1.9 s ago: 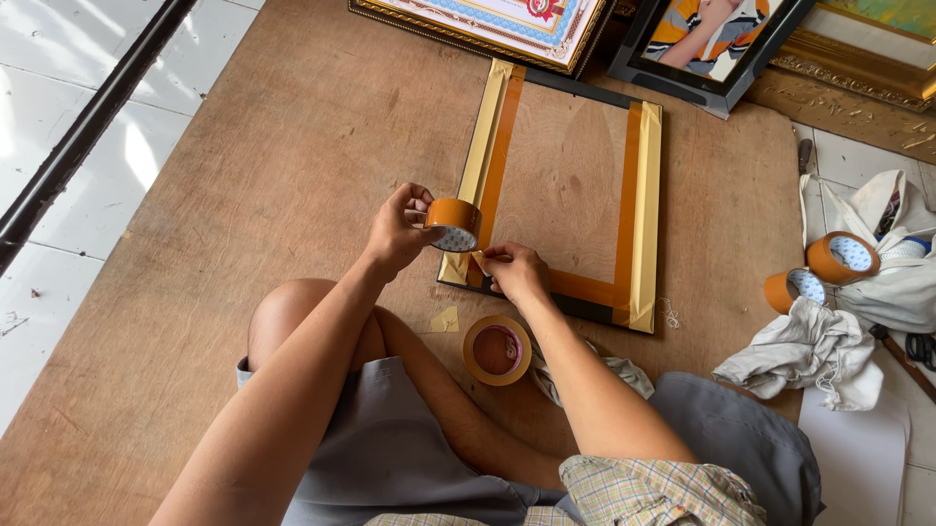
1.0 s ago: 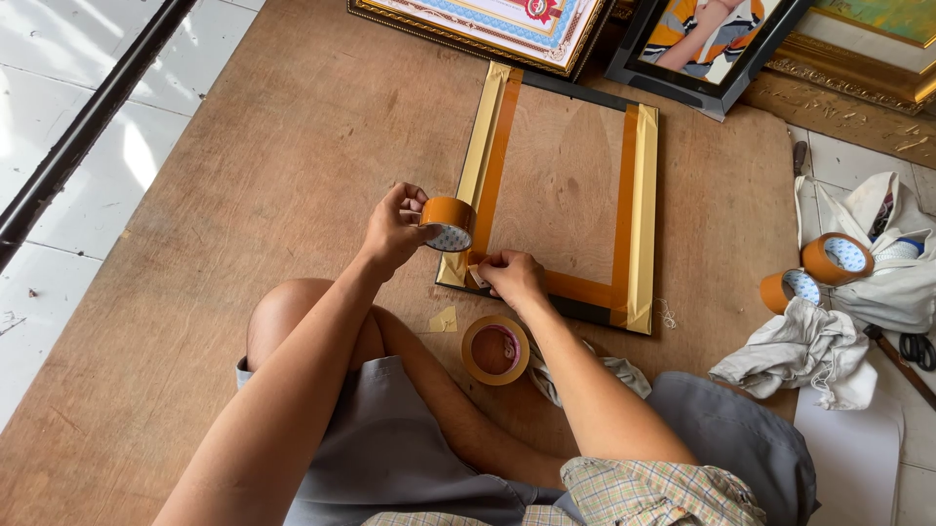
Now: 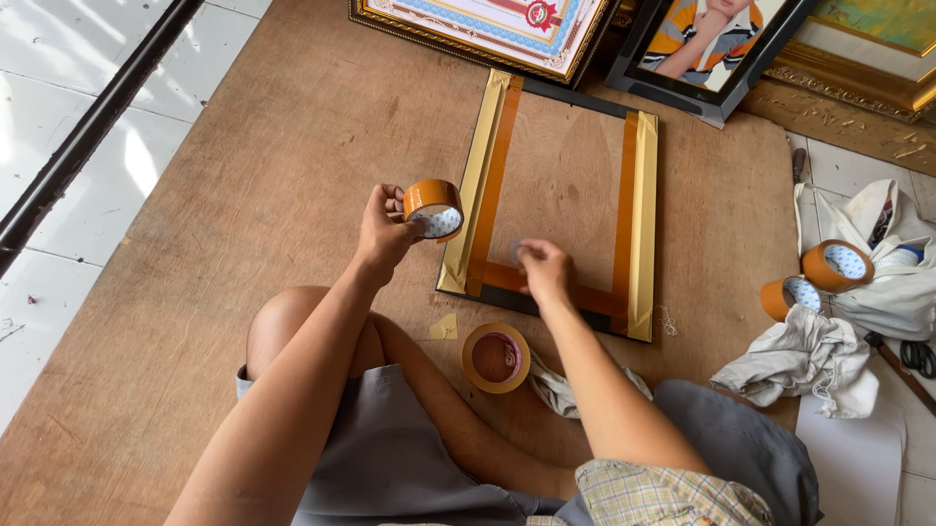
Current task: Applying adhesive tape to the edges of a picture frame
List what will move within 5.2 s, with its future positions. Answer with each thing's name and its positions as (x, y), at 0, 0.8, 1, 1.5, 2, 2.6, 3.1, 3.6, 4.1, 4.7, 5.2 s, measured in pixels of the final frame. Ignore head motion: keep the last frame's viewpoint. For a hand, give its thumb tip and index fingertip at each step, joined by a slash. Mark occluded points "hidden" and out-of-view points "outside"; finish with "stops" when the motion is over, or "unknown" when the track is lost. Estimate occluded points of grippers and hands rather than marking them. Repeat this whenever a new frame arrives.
orange-brown tape roll: (433, 210) (447, 214) (447, 217) (570, 276) (703, 318) (707, 326) stops
yellow masking tape roll: (496, 358) (496, 358) (496, 358) (496, 358) (496, 358) (498, 358) (526, 306) (524, 291) (523, 284) (532, 294) (524, 282)
small metal cutter blade: (521, 253) (540, 237) stops
small frayed white rag: (563, 389) (563, 389) (563, 389) (563, 389) (563, 389) (563, 389) (635, 402) (583, 431) stops
left hand: (425, 222)/(406, 199) (445, 229)/(423, 208) (449, 235)/(424, 213) (560, 302)/(553, 260) (678, 369)/(695, 322) (502, 331)/(503, 325) (520, 310)/(519, 304) (517, 294)/(516, 287) (517, 283)/(513, 281) (529, 288)/(524, 287) (518, 282)/(513, 280)
right hand: (519, 253)/(522, 246) (490, 293)/(472, 264) (500, 300)/(473, 288) (582, 243)/(561, 240) (686, 321)/(722, 299) (558, 372)/(558, 372) (553, 333)/(545, 290) (578, 281)/(557, 286) (606, 276)/(606, 294) (575, 281)/(578, 303) (561, 360)/(551, 337)

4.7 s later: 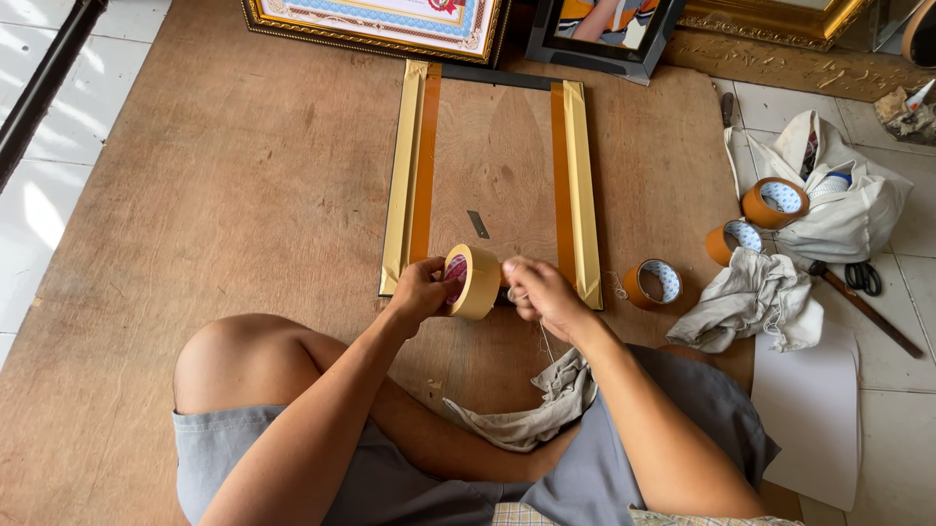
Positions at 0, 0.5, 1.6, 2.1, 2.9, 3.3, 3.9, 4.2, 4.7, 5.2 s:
yellow masking tape roll: (471, 282) (461, 271) (476, 253) (479, 261) (472, 267) (471, 264) (472, 261) (478, 261) (418, 260) (423, 252)
left hand: (467, 277)/(462, 277) (456, 272)/(452, 271) (492, 283)/(481, 278) (491, 293)/(480, 284) (488, 302)/(480, 284) (483, 300)/(480, 282) (481, 298)/(479, 283) (487, 294)/(483, 274) (415, 266)/(442, 243) (426, 277)/(423, 237)
right hand: (507, 262)/(515, 283) (510, 343)/(498, 322) (514, 261)/(524, 237) (526, 267)/(528, 252) (501, 301)/(507, 262) (501, 296)/(507, 252) (498, 292)/(506, 241) (500, 283)/(510, 256) (563, 260)/(569, 230) (525, 273)/(525, 284)

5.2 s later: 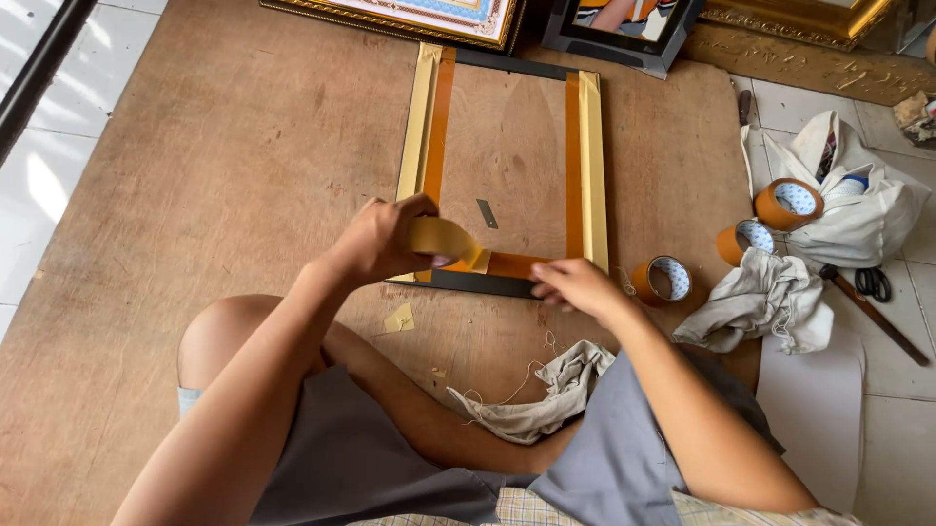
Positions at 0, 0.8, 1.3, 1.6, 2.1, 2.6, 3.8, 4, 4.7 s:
yellow masking tape roll: (433, 238) (488, 225) (384, 253) (329, 268) (314, 250) (304, 258) stops
left hand: (435, 264)/(434, 223) (491, 247)/(486, 207) (402, 292)/(406, 231) (378, 267)/(351, 241) (358, 249)/(383, 237) (358, 254)/(378, 247) (373, 271)/(381, 245) stops
right hand: (534, 265)/(533, 276) (562, 240)/(504, 269) (557, 259)/(572, 240) (587, 282)/(592, 285) (580, 294)/(586, 294) (584, 291)/(587, 288) (579, 289)/(584, 286) (580, 298)/(585, 287) (584, 303)/(586, 289)

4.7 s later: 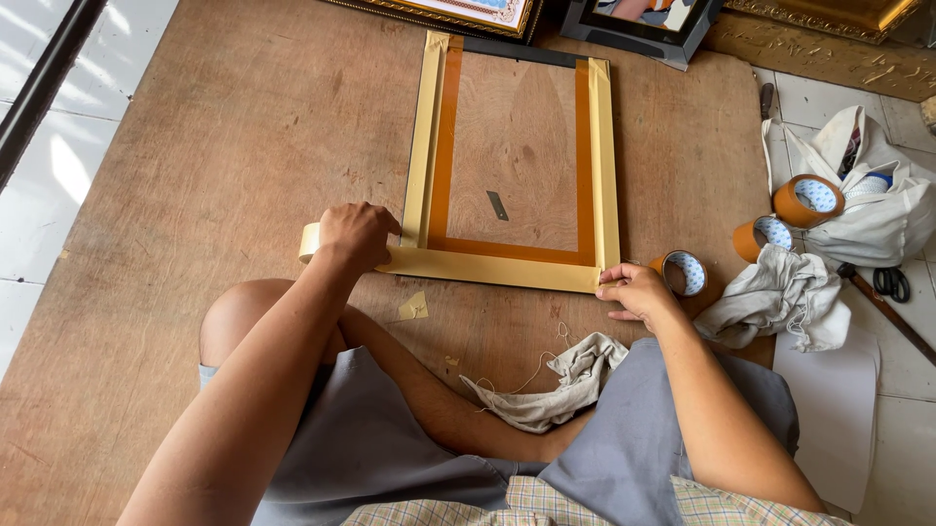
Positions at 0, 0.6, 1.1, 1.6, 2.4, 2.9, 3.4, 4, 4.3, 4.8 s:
small frayed white rag: (565, 389) (565, 389) (561, 378) (539, 351) (565, 346) (562, 322) (479, 305) (567, 333) (504, 304) (481, 301)
left hand: (386, 259)/(397, 236) (385, 251)/(393, 235) (381, 246)/(393, 236) (382, 243)/(396, 239) (378, 245)/(394, 236) (379, 241)/(395, 237) stops
right hand: (597, 295)/(600, 280) (597, 295)/(603, 279) (576, 319)/(573, 313) (485, 300)/(480, 290) (585, 321)/(596, 280) (534, 322)/(529, 275) (442, 305)/(415, 266) (583, 311)/(566, 268) (488, 316)/(449, 266) (447, 314)/(412, 275)

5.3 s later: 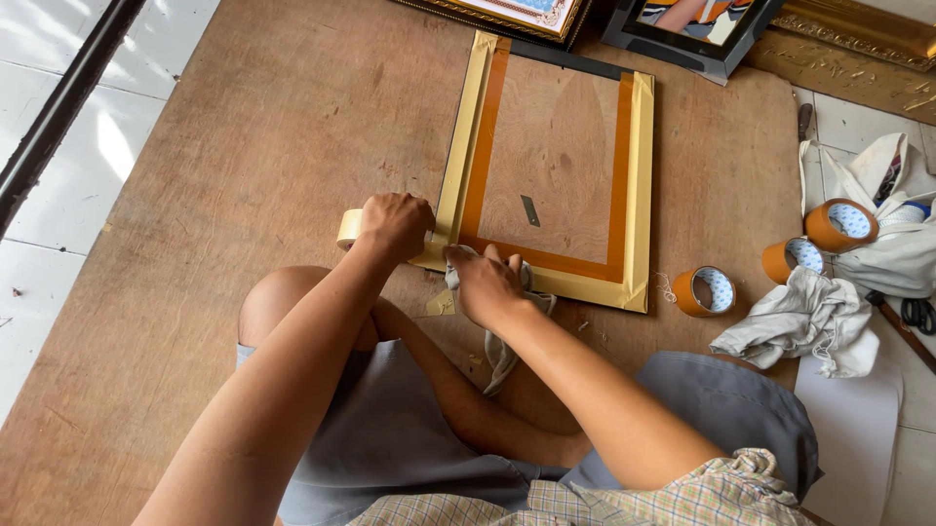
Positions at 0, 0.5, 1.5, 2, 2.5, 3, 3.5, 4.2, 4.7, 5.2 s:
yellow masking tape roll: (357, 229) (357, 228) (358, 228) (360, 230) (363, 229) (362, 229) (361, 229) (366, 228) (373, 231) (407, 256)
small frayed white rag: (505, 305) (510, 310) (542, 304) (526, 297) (524, 300) (524, 297) (597, 332) (624, 333) (531, 307) (529, 341)
left hand: (408, 232)/(427, 231) (409, 234)/(427, 233) (411, 232)/(430, 232) (412, 234)/(427, 233) (414, 232)/(429, 231) (412, 235)/(426, 233) (415, 231)/(433, 232) (418, 233)/(431, 234) (423, 236)/(434, 239) (441, 250)/(439, 226)
right hand: (480, 283)/(449, 261) (493, 289)/(470, 275) (504, 306)/(472, 270) (489, 287)/(461, 286) (491, 287)/(459, 284) (484, 280)/(446, 253) (628, 303)/(601, 283) (621, 359)/(624, 302) (513, 323)/(493, 272) (506, 292)/(511, 304)

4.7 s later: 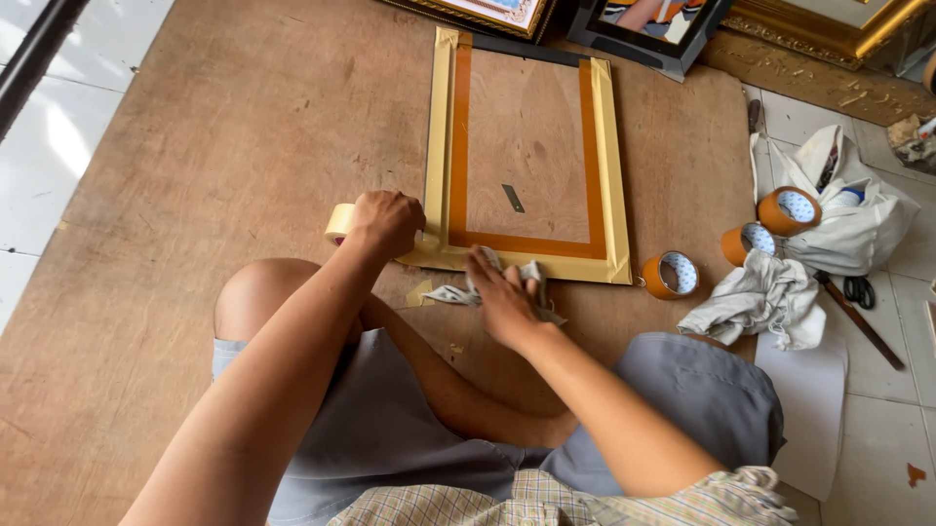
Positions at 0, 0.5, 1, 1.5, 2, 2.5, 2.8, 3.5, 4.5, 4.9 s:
yellow masking tape roll: (348, 225) (384, 248) (395, 247) (408, 246) (409, 245) (410, 248) (410, 247) (409, 246) (381, 179) (334, 221)
small metal cutter blade: (513, 197) (513, 197) (502, 191) (499, 201) (484, 211) (454, 244) (454, 245) (455, 254) (457, 298) (472, 301)
small frayed white rag: (509, 294) (508, 327) stops
left hand: (399, 229)/(410, 232) (419, 241)/(415, 218) (433, 233)/(437, 209) (442, 217)/(438, 191) (440, 212)/(433, 185) (438, 213)/(434, 187) (437, 211)/(434, 185) (438, 212)/(434, 186) (408, 186)/(386, 156) (381, 236)/(378, 201)
right hand: (492, 311)/(470, 262) (484, 280)/(488, 292) (502, 207)/(505, 197) (501, 216)/(501, 210) (487, 221)/(489, 219) (455, 254)/(462, 240) (455, 255)/(459, 246) (461, 257)/(459, 250) (454, 288)/(451, 285) (458, 264)/(469, 264)

